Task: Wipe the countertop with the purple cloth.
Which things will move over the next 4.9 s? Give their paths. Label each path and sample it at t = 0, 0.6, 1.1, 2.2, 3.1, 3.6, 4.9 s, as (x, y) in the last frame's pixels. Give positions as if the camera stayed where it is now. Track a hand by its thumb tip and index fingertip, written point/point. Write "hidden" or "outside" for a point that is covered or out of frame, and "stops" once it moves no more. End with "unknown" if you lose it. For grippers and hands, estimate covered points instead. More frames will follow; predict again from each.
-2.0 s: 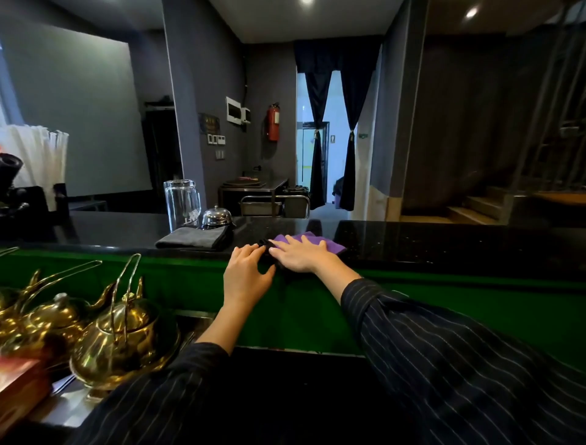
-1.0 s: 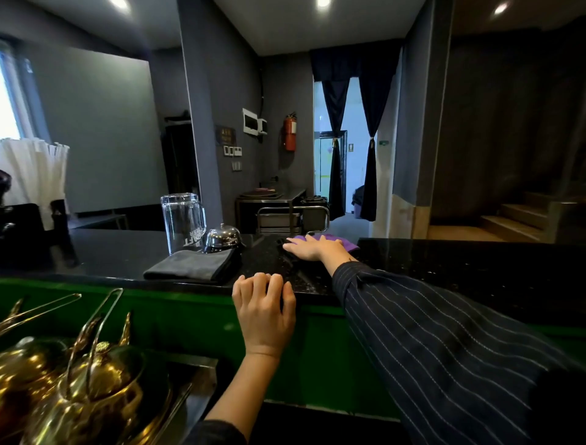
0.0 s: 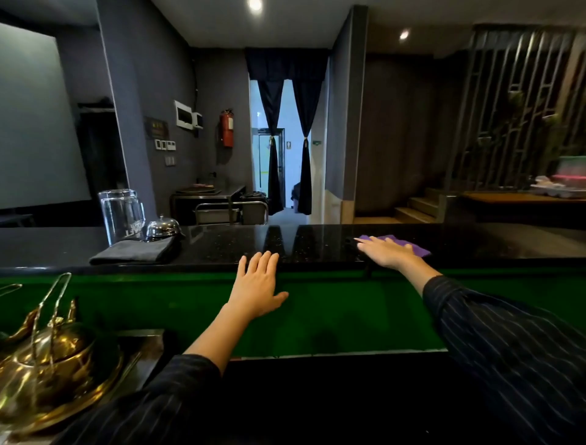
purple cloth: (396, 245) (344, 250) (446, 245) (497, 240) (427, 231) (494, 243) (346, 248)
left hand: (287, 288)/(275, 248) (300, 289)/(286, 247) (416, 254)/(389, 230) (432, 266)/(395, 244) (438, 266)/(395, 242) (404, 287)/(393, 248) (291, 311)/(310, 265)
right hand: (358, 244)/(359, 238) (311, 250)/(306, 242) (414, 242)/(405, 235) (465, 239)/(454, 234) (397, 235)/(393, 229) (460, 239)/(456, 235) (313, 251)/(308, 242)

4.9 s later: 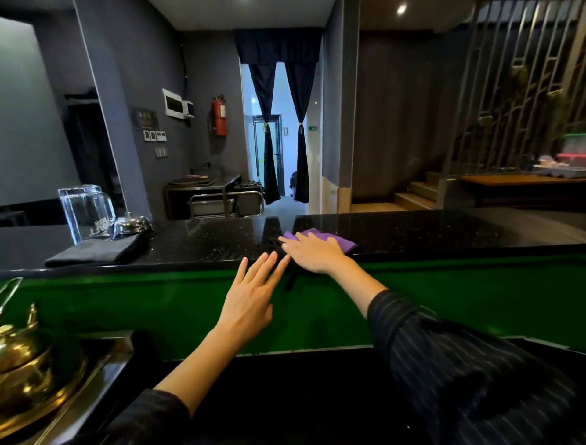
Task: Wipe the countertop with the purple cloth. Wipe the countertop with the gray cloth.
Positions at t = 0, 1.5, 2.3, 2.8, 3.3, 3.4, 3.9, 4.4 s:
purple cloth: (320, 241) (295, 233) (239, 252) (199, 308) (110, 369) (95, 382) outside outside
left hand: (259, 310)/(279, 261) (196, 305)/(211, 251) (186, 328)/(190, 277) (179, 327)/(185, 327) (86, 405)/(96, 396) (63, 420)/(73, 413) outside outside
right hand: (284, 245)/(281, 236) (254, 243)/(259, 231) (225, 279)/(199, 247) (186, 308)/(162, 281) (130, 387)/(82, 359) (101, 409)/(69, 369) outside outside

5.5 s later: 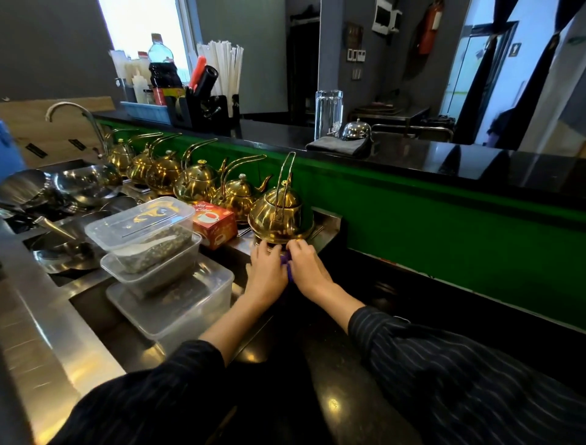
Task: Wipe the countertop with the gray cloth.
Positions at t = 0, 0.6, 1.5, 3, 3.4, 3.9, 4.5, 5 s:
purple cloth: (287, 269) (286, 284) (286, 272) hidden hidden hidden hidden hidden
gray cloth: (338, 145) (338, 145) (341, 144) outside outside outside outside outside
left hand: (285, 263)/(283, 248) (294, 243)/(300, 234) (326, 162)/(334, 140) outside outside outside outside outside
right hand: (290, 258)/(287, 248) (317, 232)/(310, 221) (341, 162)/(344, 148) outside outside outside outside outside

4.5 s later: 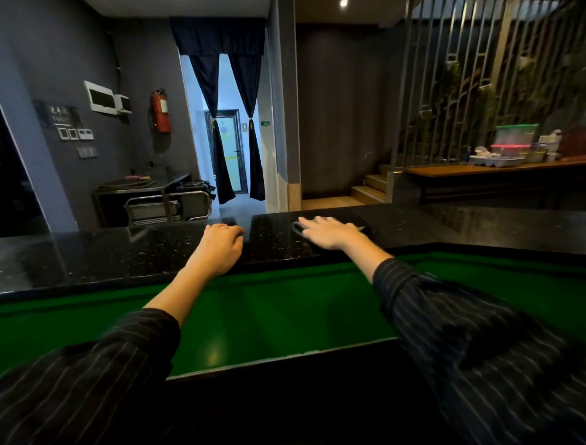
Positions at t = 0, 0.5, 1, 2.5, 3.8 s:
gray cloth: (328, 230) (292, 235) (371, 229) (315, 217) (196, 244)
left hand: (238, 234)/(242, 232) (238, 240)/(249, 238) (238, 240)/(250, 238) (231, 243)/(250, 235) (152, 259)/(166, 252)
right hand: (305, 228)/(302, 217) (269, 237)/(271, 226) (346, 226)/(351, 216) (300, 214)/(305, 210) (167, 246)/(173, 238)

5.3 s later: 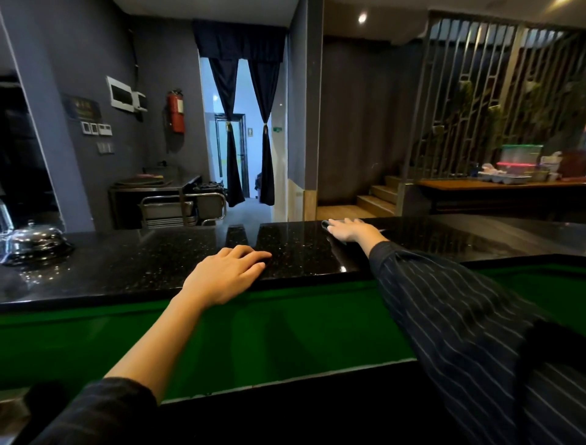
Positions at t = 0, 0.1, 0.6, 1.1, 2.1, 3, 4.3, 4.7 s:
gray cloth: (350, 229) (331, 228) (340, 229) (254, 233) (268, 257) (252, 270) (206, 259) (144, 274)
left hand: (263, 261)/(273, 249) (263, 262)/(273, 250) (263, 262)/(272, 249) (261, 260)/(273, 248) (232, 278)/(235, 259) (165, 335)/(183, 273) (92, 329)/(105, 271) (78, 328)/(103, 273)
right hand: (327, 227)/(331, 221) (304, 227)/(311, 221) (323, 224)/(321, 220) (233, 238)/(230, 231) (248, 253)/(238, 245) (234, 271)/(217, 259) (176, 256)/(175, 246) (117, 267)/(115, 258)

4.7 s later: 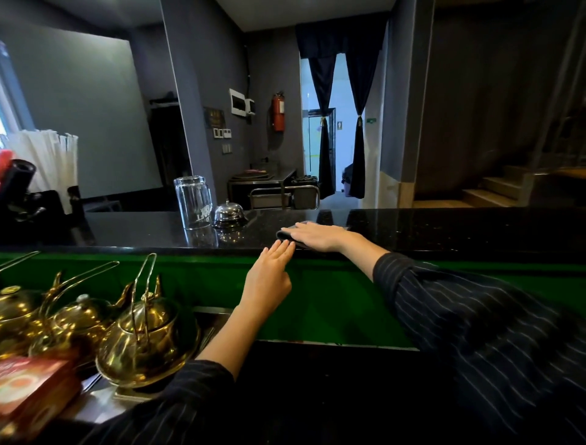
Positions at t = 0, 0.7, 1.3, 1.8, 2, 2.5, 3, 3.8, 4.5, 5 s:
gray cloth: (307, 239) (301, 235) (344, 217) (321, 220) (338, 215) (287, 222) (340, 231) (356, 244) (320, 235) (414, 227)
left hand: (278, 269)/(290, 234) (281, 247)/(293, 244) (267, 238)/(268, 240) (267, 238)/(268, 239) (268, 237)/(269, 237) (269, 235)/(267, 235) (288, 260)/(261, 220) (287, 257)/(260, 218) (286, 254)/(268, 233) (337, 224)/(325, 216)
right hand: (293, 232)/(286, 227) (286, 232)/(279, 224) (319, 215)/(327, 210) (307, 216)/(304, 213) (325, 213)/(325, 208) (269, 224)/(266, 217) (324, 227)/(315, 222) (340, 248)/(323, 237) (300, 232)/(293, 225) (387, 225)/(391, 218)

